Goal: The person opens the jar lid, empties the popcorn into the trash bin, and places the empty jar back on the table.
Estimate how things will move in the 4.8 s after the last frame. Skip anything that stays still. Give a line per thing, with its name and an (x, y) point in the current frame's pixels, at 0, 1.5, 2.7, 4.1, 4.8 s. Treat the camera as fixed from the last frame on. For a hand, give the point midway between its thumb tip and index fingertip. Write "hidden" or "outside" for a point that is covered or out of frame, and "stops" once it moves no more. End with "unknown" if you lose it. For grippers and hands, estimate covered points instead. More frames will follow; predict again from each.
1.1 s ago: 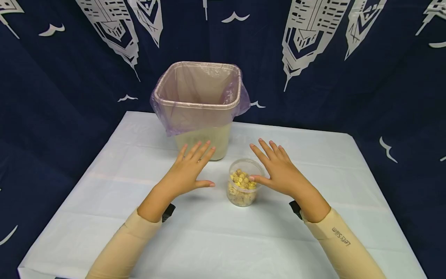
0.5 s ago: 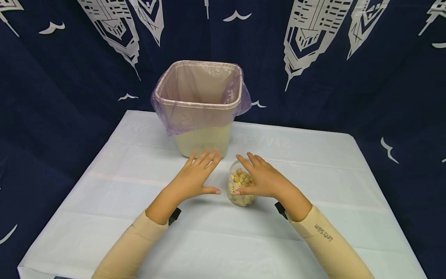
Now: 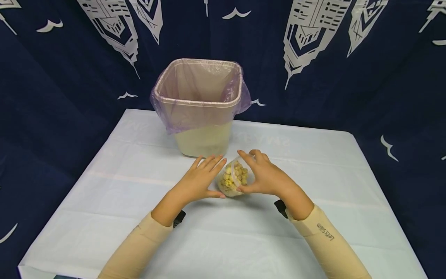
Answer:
right hand: (243, 170) (246, 178) (249, 168) (246, 184) (247, 172)

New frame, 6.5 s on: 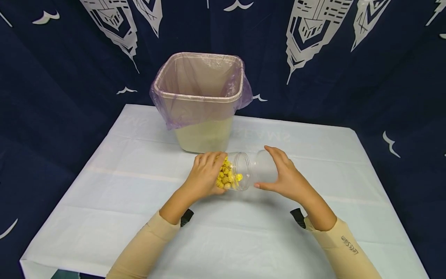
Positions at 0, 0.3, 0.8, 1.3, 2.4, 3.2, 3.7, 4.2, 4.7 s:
clear plastic jar: (229, 172) (230, 171) (229, 171) (229, 171) (231, 172) (229, 170) (212, 144) (201, 94) (199, 52)
clear round jar lid: (266, 169) (279, 174) (281, 186) stops
yellow popcorn: (226, 176) (227, 175) (226, 175) (227, 175) (228, 175) (226, 172) (208, 148) (195, 106) (196, 64)
left hand: (231, 173) (231, 173) (230, 173) (230, 173) (232, 173) (230, 171) (213, 146) (200, 102) (201, 57)
right hand: (264, 165) (278, 172) (279, 183) (281, 171) (256, 84) (241, 84) unknown

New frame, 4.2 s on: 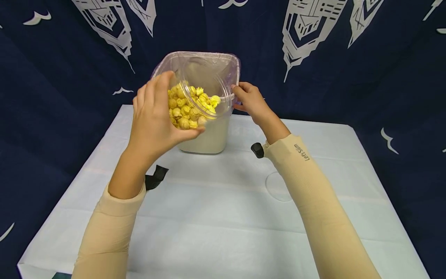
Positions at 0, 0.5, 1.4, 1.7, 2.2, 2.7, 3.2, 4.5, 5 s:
clear plastic jar: (195, 95) (193, 51) (191, 57) (190, 56) (186, 53) (191, 53) (189, 52) (207, 53) (210, 99)
yellow popcorn: (190, 107) (190, 63) (197, 69) (196, 74) (195, 87) hidden hidden hidden hidden
left hand: (195, 103) (195, 56) (195, 57) (192, 55) (206, 56) (203, 51) (195, 50) (206, 59) (211, 105)

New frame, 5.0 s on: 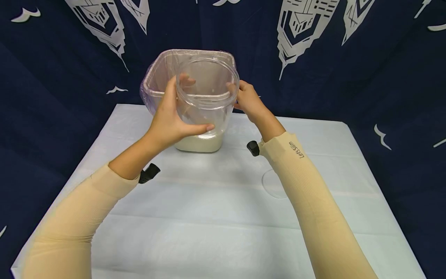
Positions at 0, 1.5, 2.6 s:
clear plastic jar: (205, 97) (223, 166) (222, 168)
left hand: (206, 103) (224, 167) unknown

